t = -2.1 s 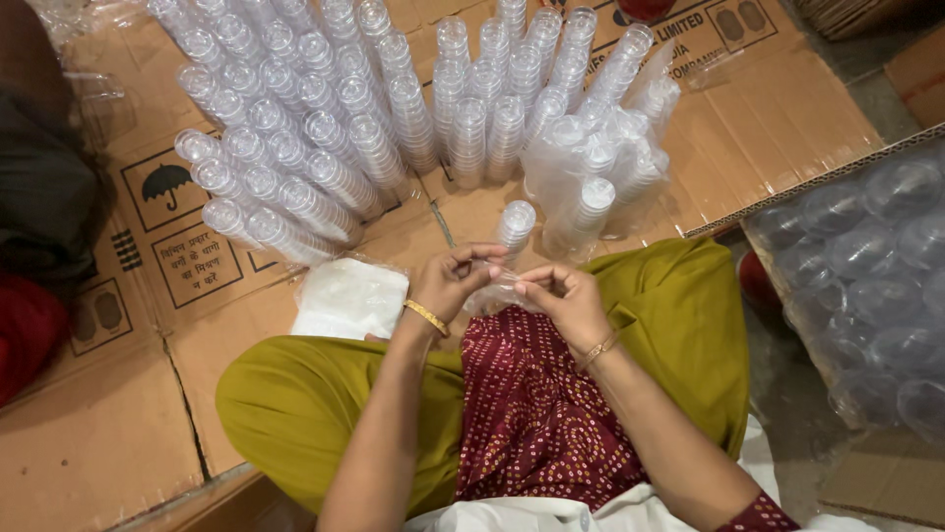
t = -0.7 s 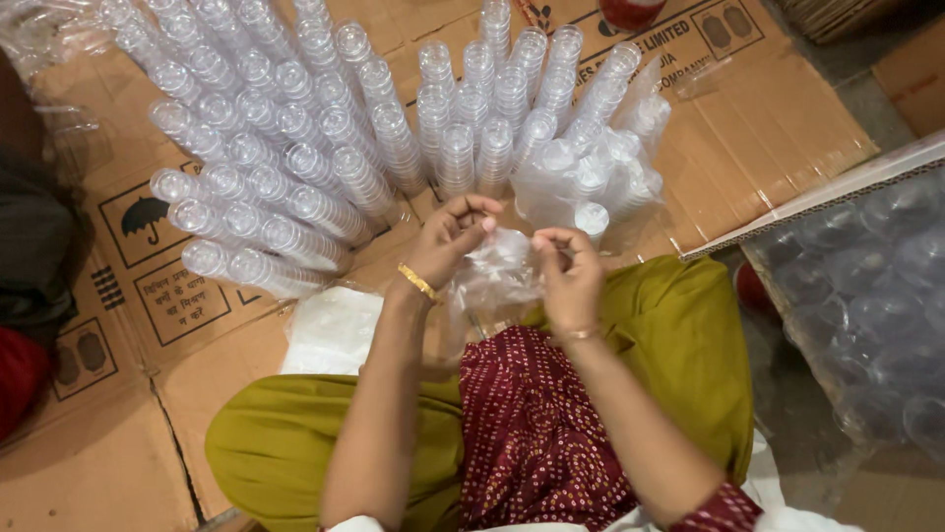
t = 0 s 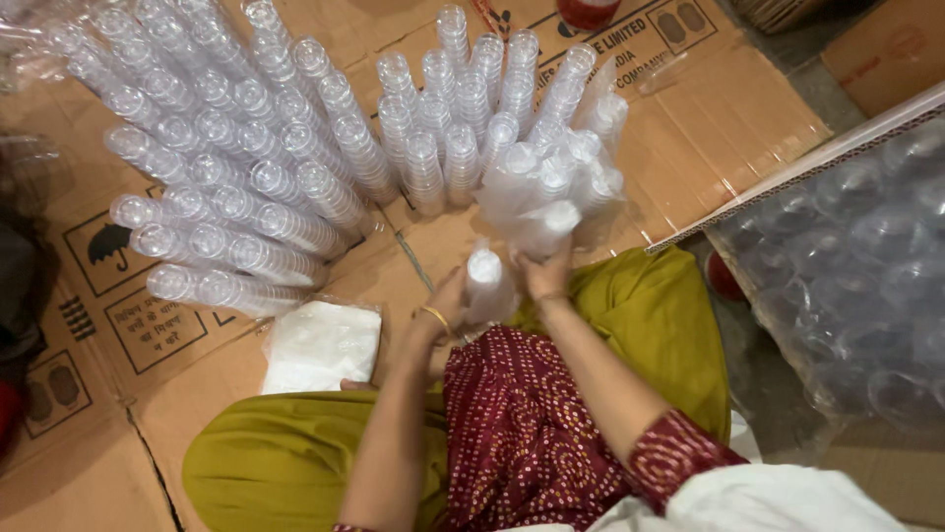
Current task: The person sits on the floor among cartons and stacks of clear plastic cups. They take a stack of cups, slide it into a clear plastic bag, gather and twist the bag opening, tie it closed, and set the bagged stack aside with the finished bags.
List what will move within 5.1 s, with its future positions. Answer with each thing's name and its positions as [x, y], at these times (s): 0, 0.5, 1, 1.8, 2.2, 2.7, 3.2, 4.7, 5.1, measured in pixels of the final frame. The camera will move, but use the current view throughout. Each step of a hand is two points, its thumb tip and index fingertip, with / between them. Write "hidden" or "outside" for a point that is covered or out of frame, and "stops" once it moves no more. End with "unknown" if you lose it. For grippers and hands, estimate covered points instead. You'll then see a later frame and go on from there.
clear plastic bag: [489, 287] [502, 270] [543, 277] [617, 290] outside hidden hidden hidden hidden
stack of clear plastic cups: [487, 284] [516, 254] [555, 264] [624, 283] outside outside hidden hidden hidden
bagged stack of clear cups: [548, 231] [538, 245] [584, 259] [667, 286] outside hidden hidden hidden hidden
bagged stacks of clear cups: [521, 185] [521, 185] [521, 185] [521, 185] [521, 185] [521, 185] [524, 195] [535, 235] [502, 258]
left hand: [487, 309]/[480, 259] [491, 271]/[497, 256] [642, 211]/[597, 195] [735, 275]/[739, 187] [533, 302]/[533, 285] [494, 291]/[492, 270] [506, 232]/[482, 209] [577, 186]/[566, 160] [636, 225]/[589, 234]
right hand: [516, 249]/[543, 233] [511, 291]/[533, 254] [499, 289]/[489, 252] [573, 368]/[572, 341] outside outside [557, 230]/[600, 201] [499, 297]/[517, 261] [539, 251]/[504, 249]

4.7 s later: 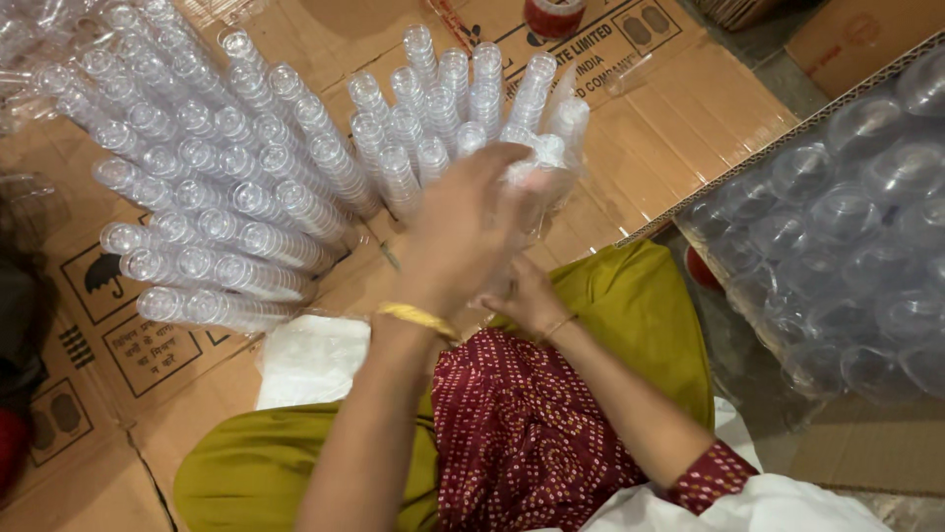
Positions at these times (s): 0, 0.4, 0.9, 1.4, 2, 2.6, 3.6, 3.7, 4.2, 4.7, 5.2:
bagged stacks of clear cups: [502, 236] [474, 251] [530, 275] outside hidden hidden hidden hidden hidden hidden hidden
bagged stack of clear cups: hidden [518, 190] [518, 190] [518, 190] [518, 190] [483, 240] [469, 237] [467, 240] [481, 257] [491, 269] [798, 183]
bagged stack of clear cups: hidden [545, 176] [545, 176] [545, 176] [545, 176] [542, 176] [491, 222] [487, 227] [569, 211] [665, 192] [781, 169]
left hand: [522, 186]/[516, 162] [589, 220]/[549, 231] [605, 229]/[607, 183] [512, 255]/[525, 242] [469, 241]/[463, 221] [499, 264]/[489, 238] [487, 293]/[467, 247] [490, 297]/[443, 225] [494, 278]/[476, 251] [486, 281]/[472, 251] [637, 351]/[631, 286]
right hand: [480, 299]/[496, 264] [515, 253]/[482, 253] [493, 289]/[498, 271] outside [780, 314]/[769, 289] [537, 226]/[551, 203] [477, 281]/[491, 212] [520, 238]/[542, 153] [413, 221]/[454, 223] [427, 201]/[456, 197] [636, 332]/[635, 312]

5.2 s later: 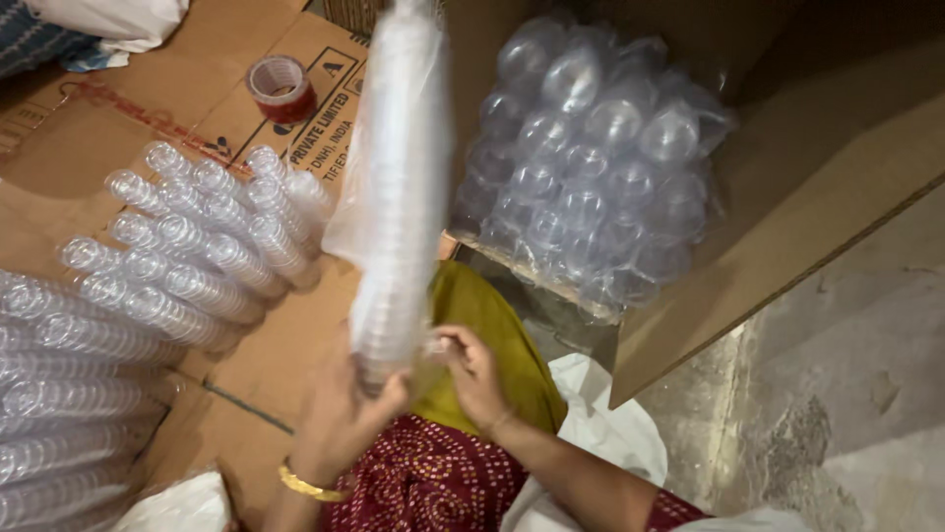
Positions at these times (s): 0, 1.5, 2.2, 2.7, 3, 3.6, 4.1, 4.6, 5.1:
stack of clear plastic cups: outside outside outside [81, 490] [48, 503] [263, 341] [245, 350] stops
stack of clear plastic cups: outside outside outside outside outside [204, 346] stops
left hand: [401, 379]/[375, 324] [128, 511]/outside [105, 510]/outside [133, 487]/[62, 522] [126, 492]/[54, 520] [259, 361]/[204, 354] [139, 481]/[149, 461] [126, 529]/[143, 518] outside/[155, 489]
right hand: [441, 349]/[439, 331] [341, 265]/[351, 236] [343, 294]/[344, 271] [303, 356]/[299, 346] [141, 502]/[116, 452] [290, 365]/[292, 343] [308, 397]/[310, 396] [162, 518]/[167, 506] [177, 503]/[176, 495]

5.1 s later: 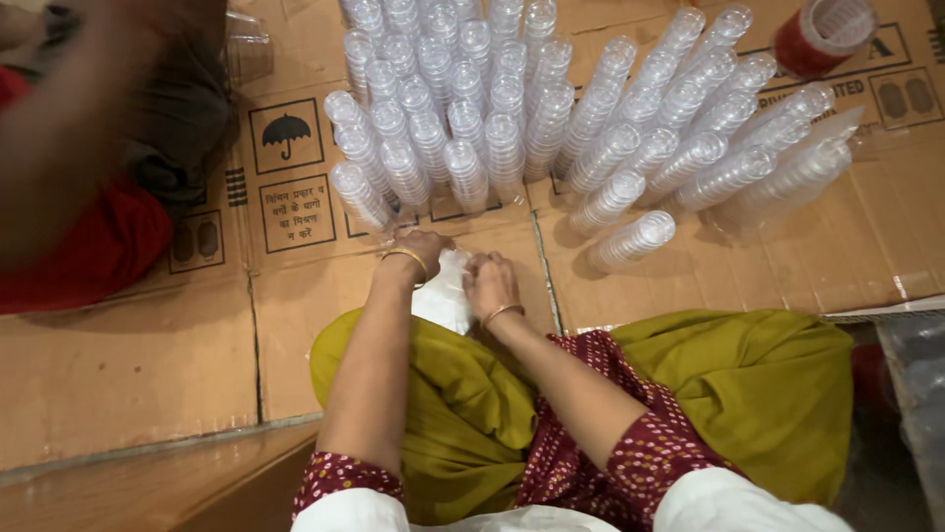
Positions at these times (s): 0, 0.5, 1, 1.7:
bunch of thin plastic bags: [447, 281] [461, 260] [559, 263] [592, 363]
left hand: [427, 261]/[452, 247] [425, 264]/[450, 234] [474, 206]/[490, 201] [596, 342]/[593, 332]
right hand: [466, 275]/[469, 269] [460, 274]/[475, 259] [581, 284]/[570, 271] [653, 327]/[641, 319]

